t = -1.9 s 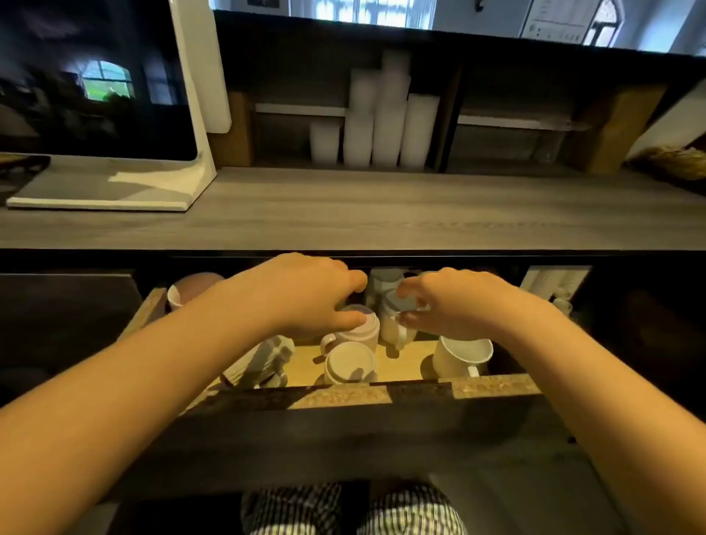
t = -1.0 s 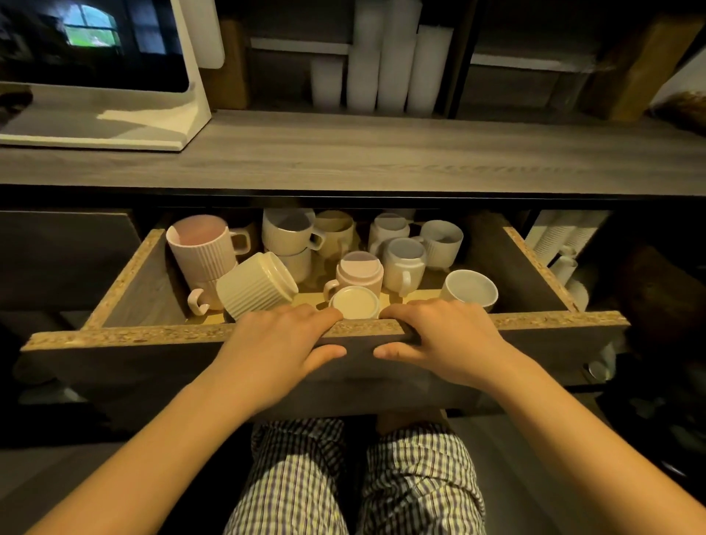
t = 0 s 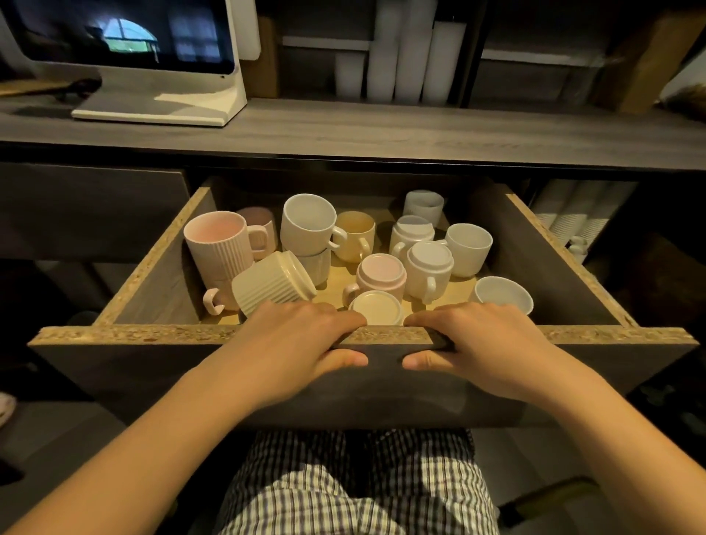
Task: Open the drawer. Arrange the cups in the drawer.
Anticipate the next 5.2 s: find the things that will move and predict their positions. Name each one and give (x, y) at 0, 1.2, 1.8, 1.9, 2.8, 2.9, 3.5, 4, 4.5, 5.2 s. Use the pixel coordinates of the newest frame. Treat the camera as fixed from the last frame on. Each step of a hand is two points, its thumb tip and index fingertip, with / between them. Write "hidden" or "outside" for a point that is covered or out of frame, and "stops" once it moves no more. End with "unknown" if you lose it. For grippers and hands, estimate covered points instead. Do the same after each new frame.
pale grey ribbed mug: (309, 223) (309, 223) (299, 214) (303, 205) (326, 186) (325, 184) (303, 190) (301, 202) stops
left hand: (378, 350)/(380, 308) (306, 201)/(310, 180) (295, 232)/(297, 206) (295, 233)/(300, 204) (315, 217)/(321, 174) (293, 215)/(296, 176) (258, 231)/(262, 211) (255, 227)/(253, 214) (259, 219)/(241, 226) (272, 213)/(260, 208)
right hand: (392, 361)/(394, 324) (320, 215)/(313, 188) (303, 237)/(280, 185) (303, 228)/(291, 178) (322, 204)/(334, 168) (318, 202)/(337, 168) (297, 201)/(324, 193) (292, 217)/(312, 214) (287, 220)/(305, 207) (310, 216)/(322, 217)

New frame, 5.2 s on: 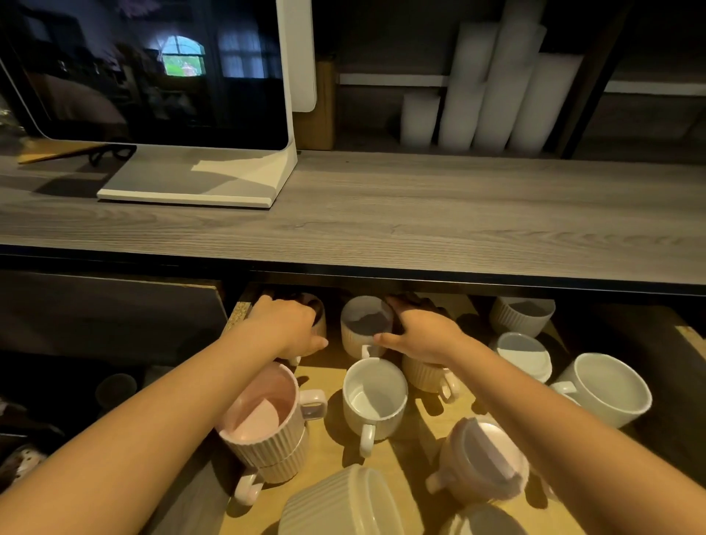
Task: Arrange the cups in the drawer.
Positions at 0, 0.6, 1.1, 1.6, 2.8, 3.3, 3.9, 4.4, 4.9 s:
yellow ribbed mug: (430, 370) (444, 366) (445, 333) (456, 328) (456, 328) (456, 328) (456, 328) (446, 330) (438, 327)
white ribbed mug: (521, 357) (521, 357) (521, 357) (521, 357) (570, 365) (558, 385) (551, 376) (503, 337) (493, 338)
left hand: (329, 335)/(312, 317) (401, 389)/(393, 340) (389, 336)/(368, 332) (423, 348)/(406, 325) (550, 398)/(538, 316) (597, 432)/(580, 329) (548, 418)/(548, 332) (450, 355)/(438, 325) (460, 347)/(440, 335)
right hand: (377, 334)/(390, 327) (423, 368)/(435, 317) (415, 331)/(439, 308) (457, 335)/(474, 325) (612, 426)/(588, 337) (583, 358)/(553, 344) (589, 377)/(545, 338) (493, 348)/(515, 318) (479, 339)/(496, 329)

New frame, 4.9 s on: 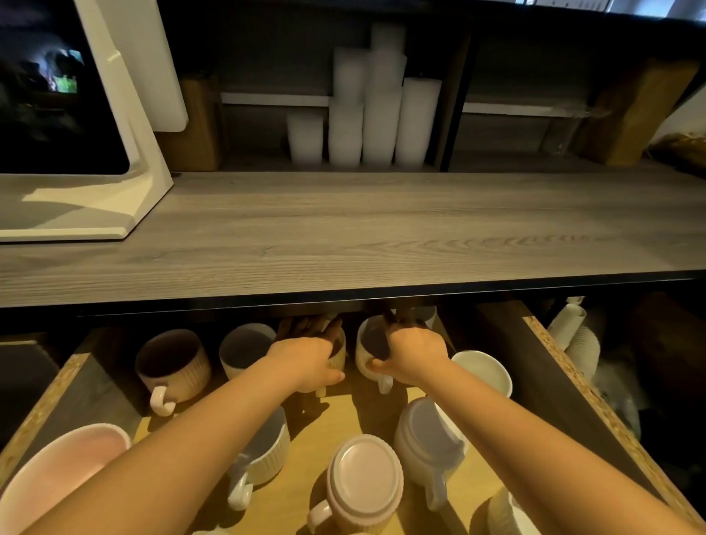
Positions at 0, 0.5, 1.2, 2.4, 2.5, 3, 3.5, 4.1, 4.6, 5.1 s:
white ribbed mug: (418, 317) (418, 317) (434, 341) (450, 337) (450, 335) (447, 339) (448, 343) stops
pink ribbed mug: (64, 480) (64, 480) (64, 480) (64, 480) (64, 480) (64, 480) (64, 480) (64, 480) (108, 467) (110, 475)
left hand: (345, 364)/(329, 355) (402, 355)/(379, 346) (396, 349)/(375, 336) (394, 351)/(381, 333) (395, 351)/(381, 332) (395, 350)/(385, 303) (399, 361)/(388, 330) (246, 461)/(261, 381) (141, 499)/(125, 402) (143, 496)/(138, 397)
right hand: (365, 353)/(383, 339) (428, 334)/(434, 328) (427, 358)/(439, 326) (441, 352)/(440, 314) (434, 346)/(442, 315) (435, 345)/(433, 311) (435, 350)/(439, 322) (310, 441)/(300, 401) (214, 447)/(215, 394) (238, 457)/(252, 395)

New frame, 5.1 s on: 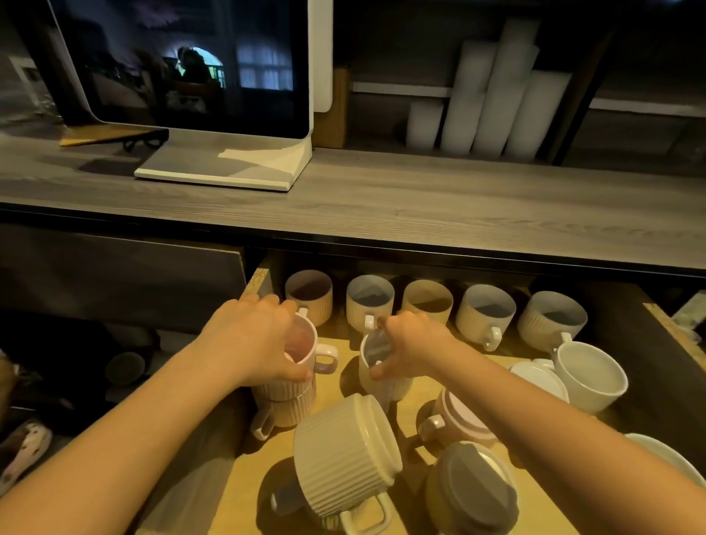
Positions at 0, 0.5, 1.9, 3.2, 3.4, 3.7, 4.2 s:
pink ribbed mug: (287, 351) (358, 337) (367, 361) stops
pink ribbed mug: (286, 402) (286, 402) (286, 402) (292, 364) (294, 355) (296, 352) (292, 344)
white ribbed mug: (385, 364) (437, 363) (440, 367) (438, 368) (438, 368) (440, 368) (461, 377)
left hand: (320, 363)/(311, 300) (365, 356)/(391, 287) (382, 367)/(373, 324) (307, 368)/(307, 325) (312, 356)/(307, 318) (312, 353)/(308, 312) (444, 345)/(447, 311)
right hand: (368, 366)/(376, 326) (423, 365)/(426, 323) (423, 372)/(426, 318) (417, 367)/(416, 320) (417, 369)/(416, 321) (421, 369)/(417, 323) (524, 366)/(505, 337)

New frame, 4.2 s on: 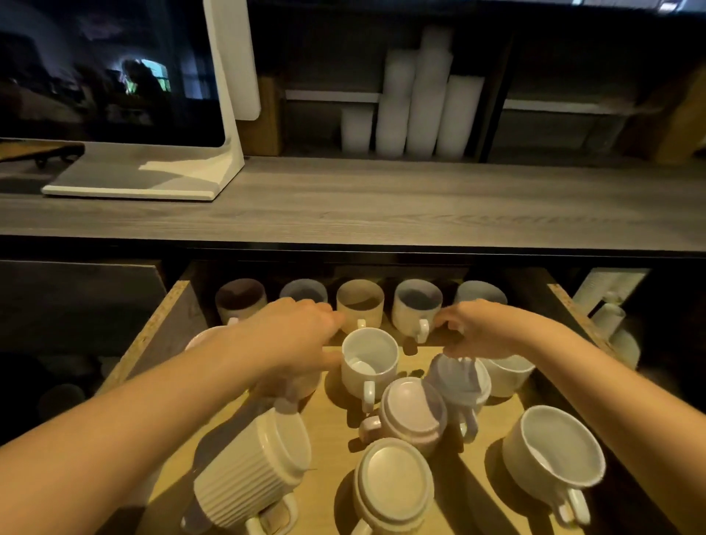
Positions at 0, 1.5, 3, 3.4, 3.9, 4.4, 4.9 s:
white ribbed mug: (459, 386) (497, 369) (439, 319) (434, 332) (430, 363) stops
pale pink ribbed mug: (411, 414) (449, 479) (443, 469) stops
left hand: (358, 341)/(364, 307) (462, 492)/(467, 443) (443, 347)/(432, 279) (443, 365)/(438, 291) (381, 383)/(377, 318) (376, 370)/(374, 321) (376, 372)/(375, 322)
right hand: (442, 353)/(428, 328) (485, 376)/(471, 319) (453, 283)/(429, 286) (424, 348)/(423, 283) (411, 369)/(422, 321) (410, 372)/(422, 329) (410, 373)/(421, 329)

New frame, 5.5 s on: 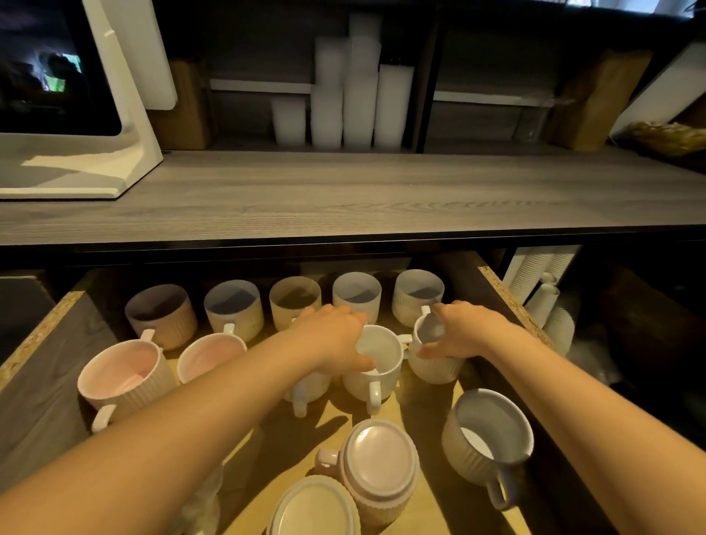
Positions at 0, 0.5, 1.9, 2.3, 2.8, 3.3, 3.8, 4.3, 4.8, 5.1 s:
white ribbed mug: (373, 362) (373, 364) (359, 385) stops
white ribbed mug: (437, 347) (456, 350) (413, 372) stops
cream ribbed mug with yellow inside: (199, 502) (199, 502) (199, 502) (199, 502) (164, 482) (203, 408) (234, 349) (266, 382) (293, 404) (270, 424)
left hand: (378, 358)/(371, 316) (392, 371)/(385, 317) (374, 351)/(364, 320) (246, 413)/(259, 358) (136, 525)/(173, 429) (153, 475)/(181, 374) (250, 389)/(237, 294) (275, 426)/(272, 323) outside/(220, 442) (150, 530)/(160, 445)
right hand: (413, 349)/(423, 313) (434, 362)/(428, 317) (391, 347)/(375, 305) (293, 392)/(275, 356) (161, 463)/(148, 403) (209, 448)/(181, 365) (235, 356)/(227, 341) (259, 352)/(259, 341) (288, 372)/(281, 357) (264, 397)/(256, 384)

